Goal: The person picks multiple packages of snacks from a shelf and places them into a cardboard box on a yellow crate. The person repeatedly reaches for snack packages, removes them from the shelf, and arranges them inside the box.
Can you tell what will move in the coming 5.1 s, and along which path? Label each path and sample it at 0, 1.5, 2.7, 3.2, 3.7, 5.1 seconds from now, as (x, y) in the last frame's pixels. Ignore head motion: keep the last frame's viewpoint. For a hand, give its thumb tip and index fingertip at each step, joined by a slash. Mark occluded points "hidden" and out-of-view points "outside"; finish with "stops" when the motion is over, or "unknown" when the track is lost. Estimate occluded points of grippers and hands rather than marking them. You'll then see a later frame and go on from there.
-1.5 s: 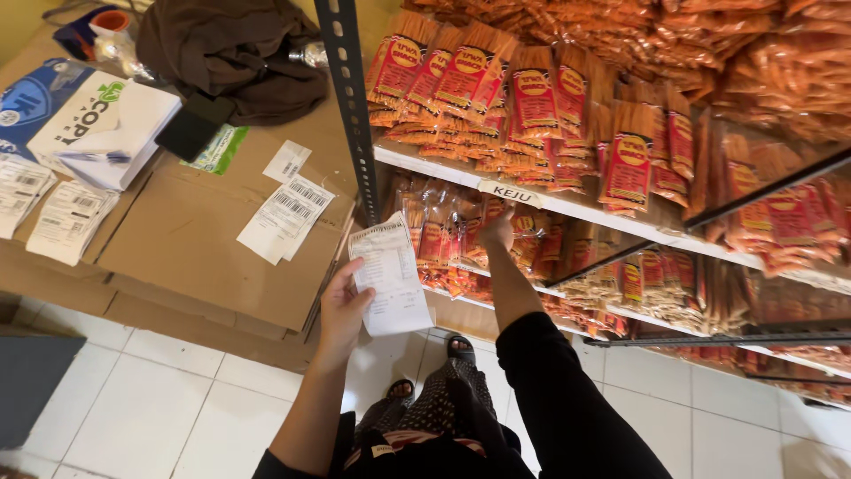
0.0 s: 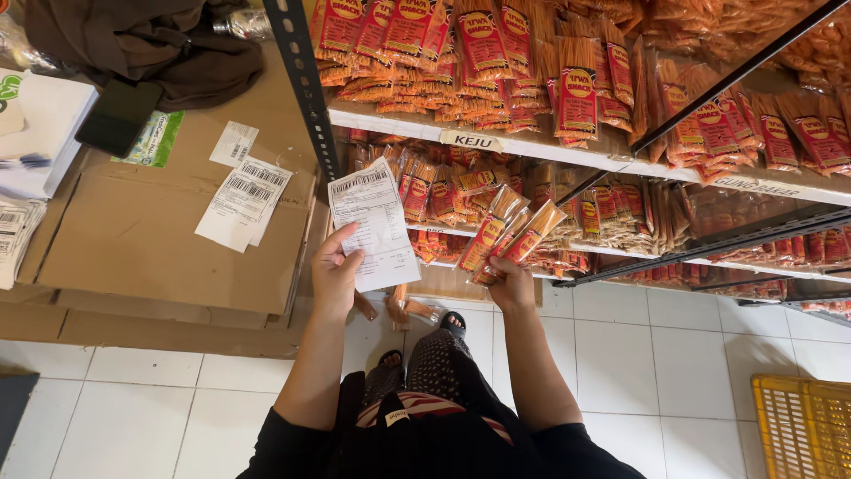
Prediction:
white paper order slip: (374, 226) (344, 289) (360, 281) (354, 289) (368, 281) (395, 306)
bunch of red-labelled snack stick packs: (508, 234) (334, 313) (347, 296) (346, 310) (357, 299) (380, 324)
single orange snack stick pack: (423, 310) (423, 310) (404, 288) (372, 283) hidden (440, 200)
single orange snack stick pack: (398, 295) (398, 295) (398, 295) (373, 279) hidden (442, 190)
left hand: (363, 252)/(357, 226) (343, 316)/(336, 311) (354, 301)/(350, 293) (350, 316)/(350, 311) (362, 310)/(359, 301) (383, 326)/(382, 316)
right hand: (495, 258)/(500, 246) (392, 284)/(402, 273) (416, 294)/(422, 288) (390, 289)/(385, 275) (369, 308)/(368, 285) (434, 227)/(430, 203)

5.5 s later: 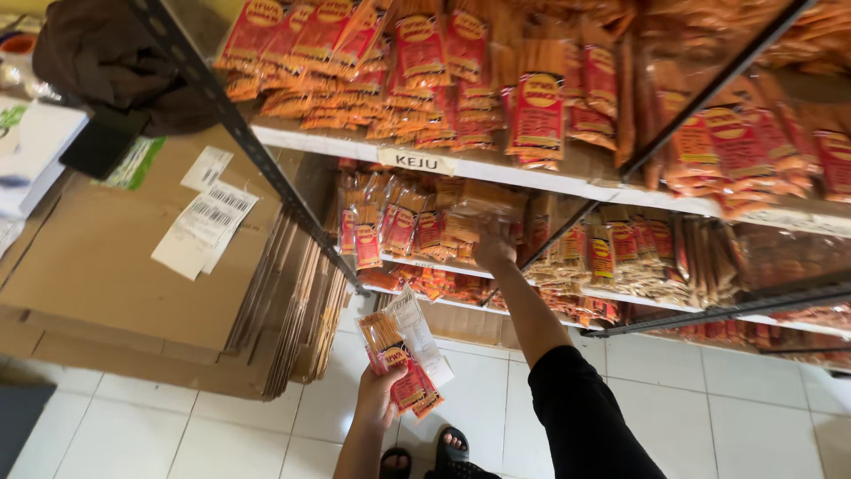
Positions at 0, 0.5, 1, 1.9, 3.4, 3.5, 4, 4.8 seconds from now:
white paper order slip: (419, 339) (517, 320) outside outside outside outside outside outside
bunch of red-labelled snack stick packs: (399, 363) (506, 369) outside outside outside outside outside hidden
left hand: (402, 368)/(400, 351) (484, 367)/(494, 354) outside outside outside outside outside outside
right hand: (475, 244)/(477, 213) (480, 396)/(514, 364) outside outside outside outside outside outside

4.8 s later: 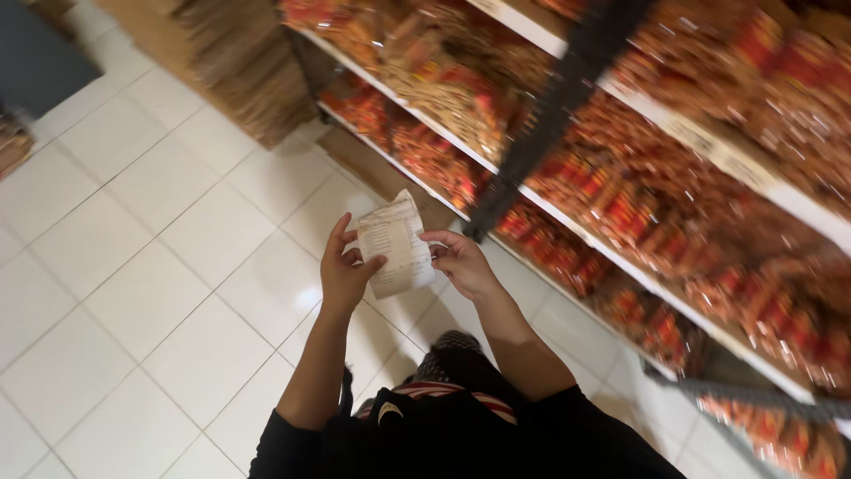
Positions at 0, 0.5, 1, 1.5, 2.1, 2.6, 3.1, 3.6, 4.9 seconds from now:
white paper order slip: (395, 246) (336, 177) (310, 66) outside outside outside outside outside (264, 224)
bunch of cheese snack stick packs: hidden hidden outside outside outside outside outside outside (345, 276)
bunch of cheese snack stick packs: hidden hidden hidden outside outside outside outside outside (278, 264)
left hand: (382, 260)/(349, 216) (319, 186)/(288, 152) (289, 69)/(278, 43) outside outside outside outside outside (292, 247)/(308, 249)
right hand: (435, 266)/(423, 239) (372, 181)/(359, 167) (349, 86)/(340, 79) outside outside outside outside outside (279, 255)/(295, 271)

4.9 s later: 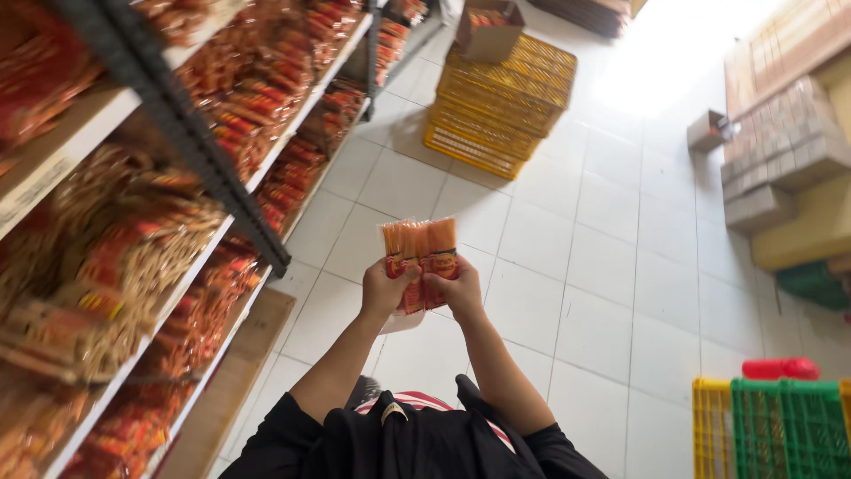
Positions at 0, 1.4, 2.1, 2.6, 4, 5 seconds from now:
white paper order slip: (403, 317) (514, 64) (513, 50) (520, 52) (414, 113) (270, 232)
bunch of cheese snack stick packs: (404, 262) (517, 15) outside outside outside outside
bunch of cheese snack stick packs: (437, 259) (561, 68) (527, 44) (545, 9) hidden hidden
left hand: (416, 266)/(409, 261) (499, 45)/(492, 46) (498, 26)/(494, 31) (515, 17)/(514, 31) (425, 125)/(417, 122) (282, 252)/(240, 289)
right hand: (427, 275)/(432, 261) (554, 72)/(559, 63) (523, 55)/(525, 45) (518, 15)/(521, 11) (436, 93)/(413, 86) (231, 164)/(184, 131)

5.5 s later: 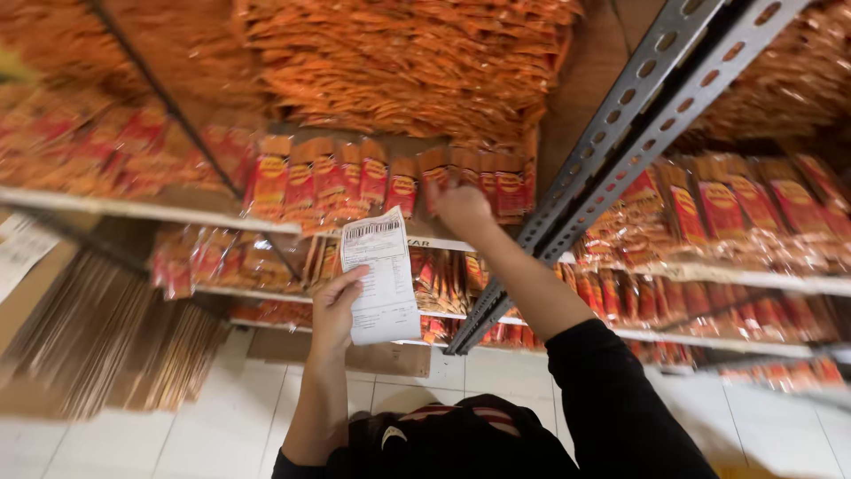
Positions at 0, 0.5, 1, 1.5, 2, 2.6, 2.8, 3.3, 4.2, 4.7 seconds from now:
white paper order slip: (380, 278) (434, 258) (452, 264) (465, 305) (555, 337) outside outside outside outside outside
bunch of roasted corn snack packs: (447, 180) (484, 173) (409, 281) (417, 322) (541, 390) outside outside outside outside outside
bunch of roasted corn snack packs: (348, 176) (348, 176) (348, 176) (501, 216) (554, 406) outside outside outside outside outside
left hand: (362, 286)/(363, 265) (400, 257)/(424, 247) (410, 288)/(415, 269) (425, 325)/(425, 306) (528, 403)/(538, 375) outside outside outside outside outside
right hand: (446, 199)/(443, 183) (496, 212)/(497, 182) (457, 210)/(455, 203) (499, 246)/(510, 220) (514, 417)/(539, 394) outside outside outside outside outside

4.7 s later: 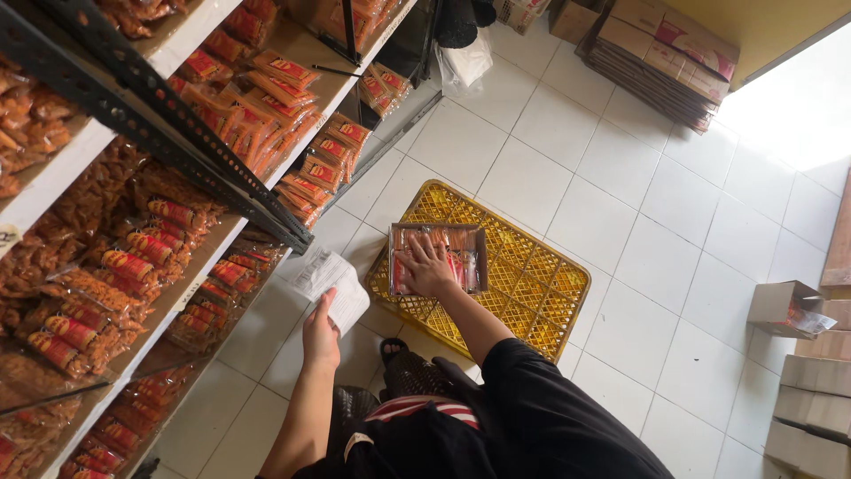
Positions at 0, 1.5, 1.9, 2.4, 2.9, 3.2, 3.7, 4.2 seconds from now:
white paper order slip: (332, 289) (448, 264) (431, 228) (412, 238) (418, 237) (407, 240) (414, 237) (428, 228)
left hand: (321, 297)/(336, 289) (421, 258)/(423, 246) (353, 273)/(353, 266) (355, 284)/(356, 277) (345, 290)/(346, 284) (351, 292)/(352, 285) (377, 281)/(374, 276) (384, 288)/(380, 299)
right hand: (399, 278)/(397, 251) (460, 266)/(461, 256) (447, 233)/(447, 231) (432, 241)/(432, 234) (437, 242)/(440, 236) (416, 243)/(421, 243) (433, 246)/(436, 232) (474, 282)/(479, 285)

